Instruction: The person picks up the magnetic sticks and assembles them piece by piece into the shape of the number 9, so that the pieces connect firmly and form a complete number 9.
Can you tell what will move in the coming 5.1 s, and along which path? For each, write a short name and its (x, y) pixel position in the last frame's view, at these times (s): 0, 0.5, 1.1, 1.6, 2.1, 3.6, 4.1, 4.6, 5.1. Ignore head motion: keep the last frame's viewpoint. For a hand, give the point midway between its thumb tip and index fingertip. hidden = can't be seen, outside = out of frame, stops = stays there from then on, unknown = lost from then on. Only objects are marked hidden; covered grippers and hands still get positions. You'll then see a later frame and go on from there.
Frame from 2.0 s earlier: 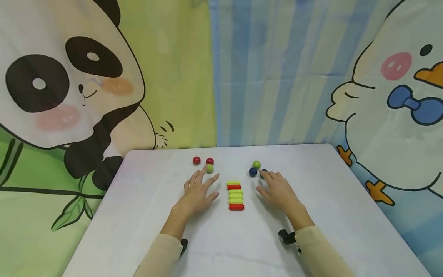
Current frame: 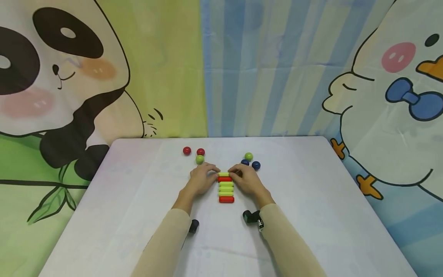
dark blue magnetic ball: (245, 163) (245, 163) (245, 163) (245, 163) (245, 163) (245, 169) (240, 169) (236, 170) (234, 168)
right hand: (227, 174) (226, 172) (228, 170) (228, 170) (230, 171) (240, 170) (236, 170) (233, 171) (231, 169)

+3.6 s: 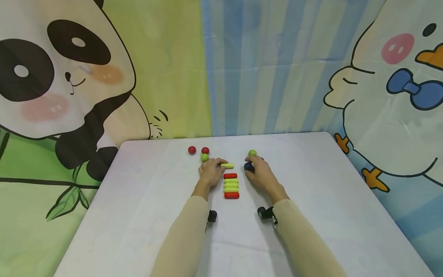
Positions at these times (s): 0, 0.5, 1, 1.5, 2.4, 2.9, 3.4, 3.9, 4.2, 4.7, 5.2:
dark blue magnetic ball: (248, 166) (244, 166) (240, 167) stops
left hand: (224, 165) (224, 166) (224, 166) (224, 166) (225, 166) (225, 167) (212, 163) (202, 158) (196, 154) (194, 155) (192, 156)
right hand: (244, 167) (239, 167) (237, 167) stops

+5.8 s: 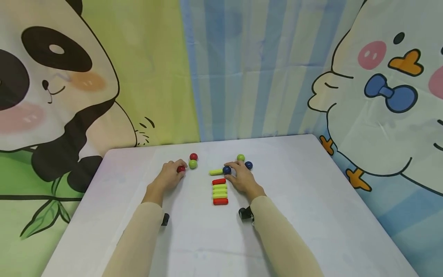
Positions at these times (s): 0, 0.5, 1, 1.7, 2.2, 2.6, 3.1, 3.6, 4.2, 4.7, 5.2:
red magnetic ball: (181, 169) (192, 175) (202, 178) (207, 173) (207, 172) (207, 171) (207, 171) (207, 171) hidden hidden (207, 168)
left hand: (183, 170) (191, 176) (202, 179) (207, 173) (205, 171) (205, 170) (205, 170) (212, 173) (220, 177) stops

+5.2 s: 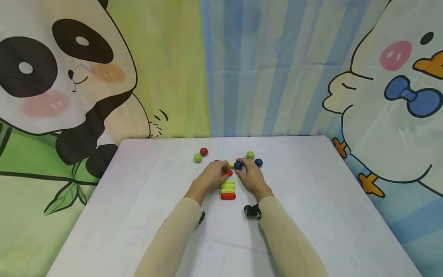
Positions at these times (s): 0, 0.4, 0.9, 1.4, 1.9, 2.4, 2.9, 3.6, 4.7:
red magnetic stick: (228, 173) (227, 172) (217, 170) (213, 170) (214, 170) (216, 172) (217, 175) stops
left hand: (227, 175) (226, 173) (217, 171) (210, 172) (210, 172) (213, 173) (213, 173) (214, 167) (215, 167)

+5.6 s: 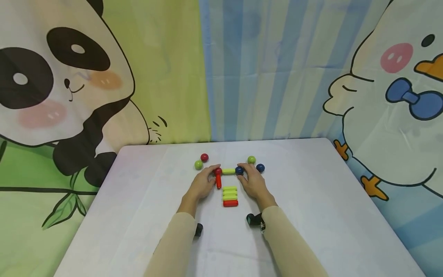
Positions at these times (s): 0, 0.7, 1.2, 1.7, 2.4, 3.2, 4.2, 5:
left hand: (216, 173) (215, 172) (217, 170) (219, 170) (218, 169) (209, 156) (207, 155) (206, 161)
right hand: (236, 171) (238, 172) (239, 170) (233, 173) (225, 169) (234, 171) (234, 171) (226, 169)

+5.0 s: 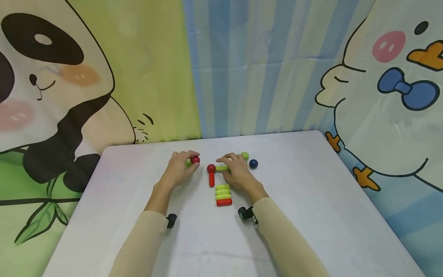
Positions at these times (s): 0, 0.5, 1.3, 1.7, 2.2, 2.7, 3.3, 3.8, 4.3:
red magnetic ball: (195, 160) (195, 180) (207, 187) (208, 184) (210, 185) (211, 184) stops
left hand: (197, 160) (196, 178) (207, 187) (208, 184) (209, 186) (209, 183) (211, 182) stops
right hand: (218, 167) (211, 170) (210, 173) (209, 170) (230, 163) (231, 164) (230, 164) (221, 184) (222, 182)

